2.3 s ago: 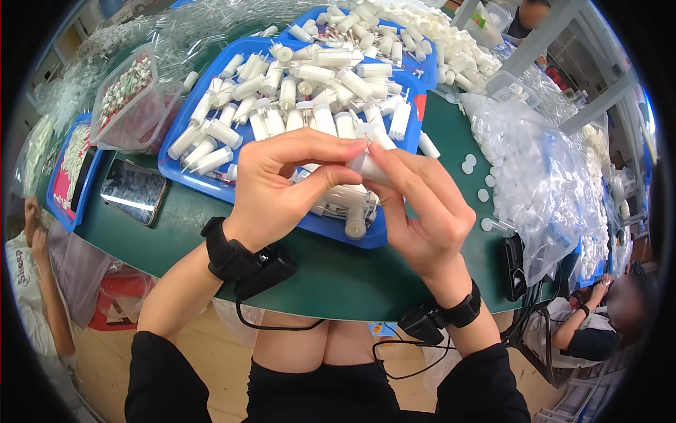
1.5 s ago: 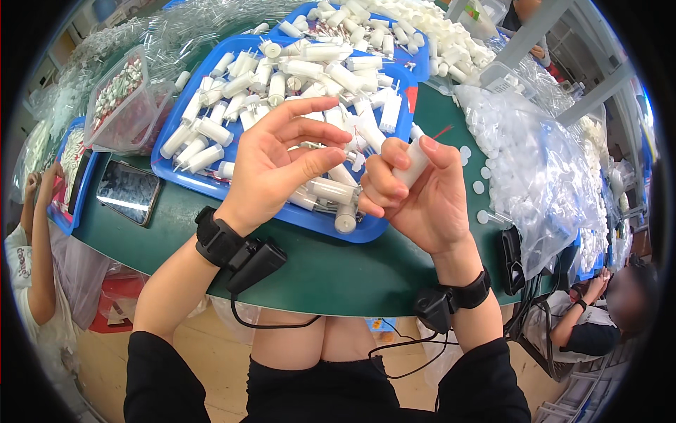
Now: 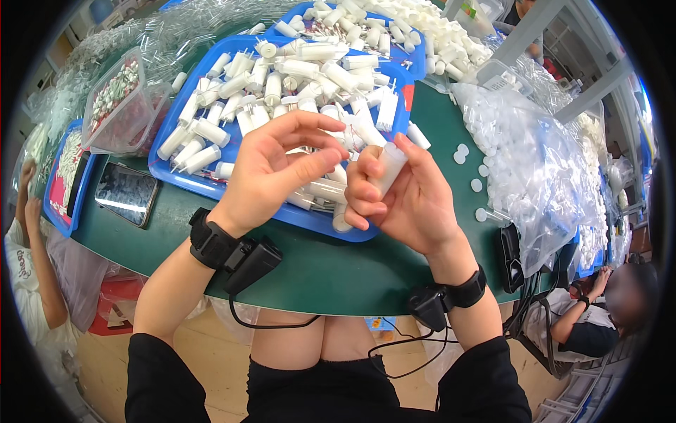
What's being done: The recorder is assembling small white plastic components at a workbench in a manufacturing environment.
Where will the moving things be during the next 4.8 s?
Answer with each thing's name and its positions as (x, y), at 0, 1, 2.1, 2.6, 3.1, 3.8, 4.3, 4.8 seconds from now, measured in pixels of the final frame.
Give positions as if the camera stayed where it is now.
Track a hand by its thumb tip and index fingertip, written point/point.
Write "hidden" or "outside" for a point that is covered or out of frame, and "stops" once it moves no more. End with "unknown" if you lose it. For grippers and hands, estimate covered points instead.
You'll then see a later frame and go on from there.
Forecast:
white cylindrical component with red wire: (389, 169) (365, 182) (358, 145) (303, 82) hidden hidden hidden hidden
white cylindrical component with pin: (418, 136) (418, 136) (418, 136) (418, 136) (418, 136) (420, 134) (415, 154) (415, 154)
small clear cap with wires: hidden hidden hidden hidden hidden hidden (267, 99) (301, 123)
left hand: (335, 161)/(341, 127) (355, 195)/(359, 168) (334, 167)/(338, 135) (275, 111)/(272, 68) (226, 95)/(227, 53) (268, 163)/(265, 151) (258, 92)/(264, 93) (291, 133)/(291, 115)
right hand: (412, 130)/(381, 174) (346, 183)/(352, 185) (400, 140)/(392, 130) (432, 124)/(418, 121) (443, 121)/(436, 119) (420, 143)/(427, 136) (441, 111)/(444, 126) (418, 34)/(444, 26)

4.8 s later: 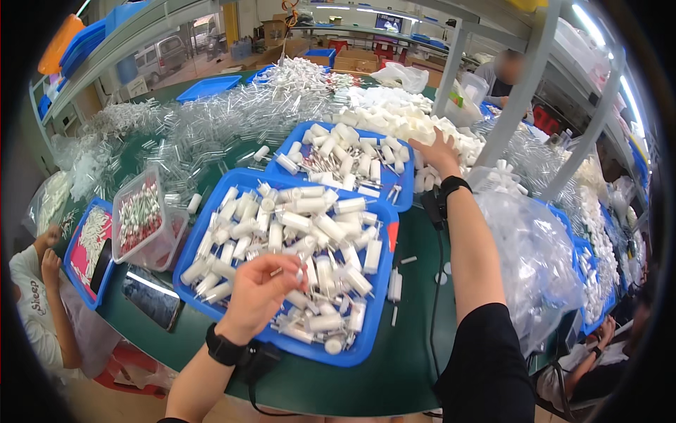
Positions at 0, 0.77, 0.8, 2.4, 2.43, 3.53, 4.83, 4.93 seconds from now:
white cylindrical component with pin: (395, 286) (395, 286) (395, 286) (361, 300) (361, 300) (355, 290) (325, 255) (298, 237)
small clear cap with wires: (300, 274) (313, 266) (311, 266) (338, 299) (338, 299) (322, 294) (299, 261) (278, 247)
handful of white plastic cylinders: (431, 164) (422, 231) (419, 234) (431, 259) stops
left hand: (292, 281)/(292, 268) (311, 276)/(317, 256) (312, 278)/(319, 255) (332, 305)/(336, 288) (333, 306)/(337, 288) (319, 302)/(320, 285) (303, 271)/(305, 250) (291, 257)/(287, 238)
right hand: (411, 142)/(436, 127) (413, 196)/(418, 187) (415, 202)/(418, 191) (365, 314)/(360, 295) (365, 315)/(360, 295) (352, 310)/(356, 282) (337, 294)/(348, 245) (319, 259)/(340, 210)

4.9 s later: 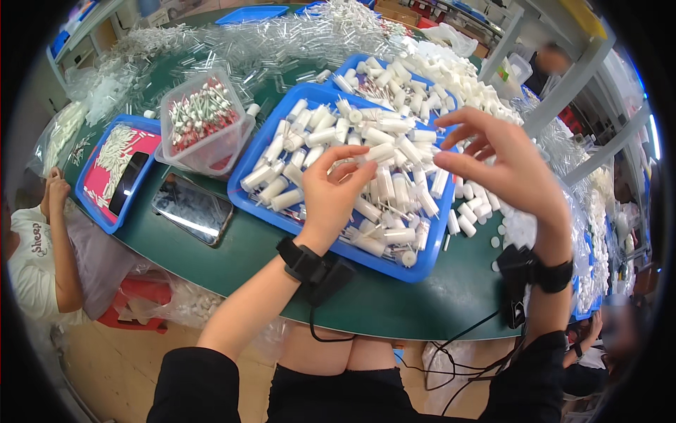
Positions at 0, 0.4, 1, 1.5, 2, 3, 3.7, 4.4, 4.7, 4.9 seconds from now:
white cylindrical component with pin: (378, 153) (418, 204) (414, 206) (410, 208) (408, 198) hidden (411, 199) (408, 184) (331, 141) (330, 146)
small clear cap with wires: (361, 159) hidden hidden hidden (392, 192) hidden hidden (390, 183) (316, 152) (315, 158)
left hand: (375, 169)/(371, 151) (409, 210)/(403, 194) (393, 219)/(385, 190) (403, 218)/(405, 201) (399, 206)/(398, 190) (396, 215)/(388, 207) (400, 207)/(399, 192) (394, 191)/(391, 176) (331, 157)/(317, 143) (328, 163)/(313, 148)
right hand: (438, 163)/(444, 131) (263, 66)/(265, 46) (240, 102)/(220, 86) (276, 51)/(260, 42) (492, 192)/(479, 163) (251, 110)/(259, 85) (358, 49)/(340, 26) (452, 117)/(455, 85) (299, 69)/(316, 39) (276, 103)/(288, 72)

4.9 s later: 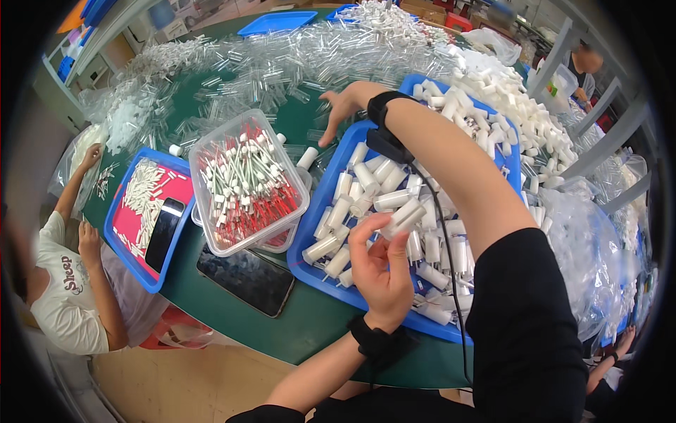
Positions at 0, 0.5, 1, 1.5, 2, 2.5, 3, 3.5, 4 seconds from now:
white cylindrical component with pin: (405, 217) (414, 212) (407, 204) (418, 208) (338, 270) (344, 280) (348, 253) (346, 226) (361, 221)
small clear cap with wires: (388, 231) (398, 224) (376, 240) (347, 259) (312, 281) (315, 287) (325, 265) (328, 243) (343, 236)
handful of clear plastic tubes: hidden hidden hidden hidden hidden (232, 111) (288, 80) (550, 190) (536, 221)
left hand: (402, 236)/(386, 218) (410, 229)/(392, 213) (406, 219)/(391, 204) (414, 222)/(399, 206) (325, 299)/(295, 268) (341, 309)/(278, 279) (343, 275)/(300, 251) (339, 244)/(306, 224) (349, 239)/(325, 219)
right hand: (327, 138)/(333, 94) (331, 119)/(322, 115) (526, 162)/(513, 144) (543, 223)/(536, 182) (263, 107)/(250, 73) (242, 136)/(232, 122) (308, 91)/(290, 83) (553, 208)/(542, 189) (534, 179)/(531, 151)

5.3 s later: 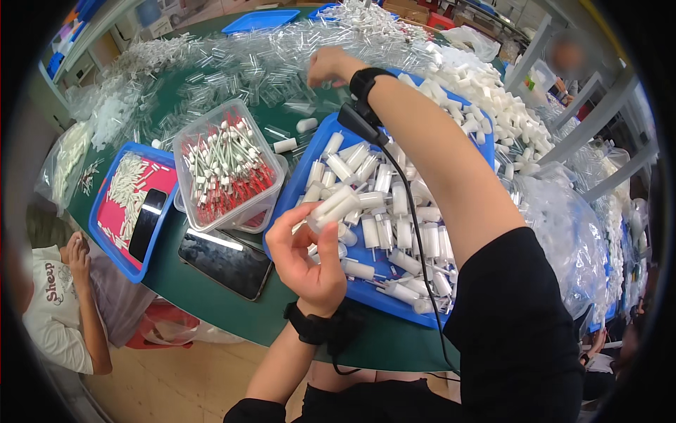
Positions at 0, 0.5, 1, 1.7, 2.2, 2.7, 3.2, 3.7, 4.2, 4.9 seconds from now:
white cylindrical component with pin: (334, 208) (356, 188) hidden hidden (546, 390) (487, 351) (489, 265) (473, 236) (479, 245) (481, 258)
small clear cap with wires: (316, 222) (336, 200) hidden hidden hidden hidden (475, 263) (458, 237) (462, 246) (466, 256)
white cylinder in clear sleeve: (501, 309) (501, 309) (501, 309) (501, 309) (496, 309) (448, 253) hidden hidden hidden hidden
bunch of clear plastic tubes: (320, 82) (424, 137) (525, 221) (525, 209) (535, 224) (535, 224) (535, 224) hidden hidden hidden
left hand: (326, 226)/(302, 209) (346, 206)/(317, 185) unknown
right hand: (315, 87)/(319, 77) (451, 41)/(444, 33) (526, 245)/(532, 230) (526, 214)/(549, 195) (498, 306)/(512, 289) (449, 266)/(452, 244) (498, 275)/(498, 255) (522, 240)/(515, 227) (511, 238)/(517, 216) (498, 274)/(508, 254)

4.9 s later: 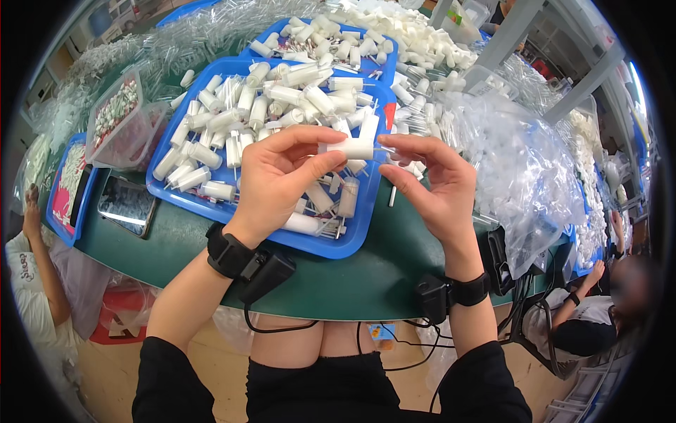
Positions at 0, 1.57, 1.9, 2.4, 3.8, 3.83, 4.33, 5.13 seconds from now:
white cylindrical component with pin: (350, 149) (369, 166) (371, 176) (367, 179) (410, 186) (411, 184) (405, 188) (368, 208)
small clear cap with wires: (324, 149) (346, 161) (349, 171) (345, 176) hidden hidden hidden hidden
left hand: (335, 159)/(340, 134) (336, 176)/(343, 156) (336, 180)/(348, 160) (332, 181)/(339, 166) (333, 157)/(337, 119) (334, 158)/(337, 120) (334, 162)/(339, 128) (355, 210)/(367, 174)
right hand: (388, 172)/(393, 142) (373, 180)/(377, 158) (371, 188)/(380, 167) (363, 189)/(368, 162) (409, 159)/(415, 203) (409, 159)/(415, 203) (407, 162)/(408, 201) (372, 171)/(355, 223)

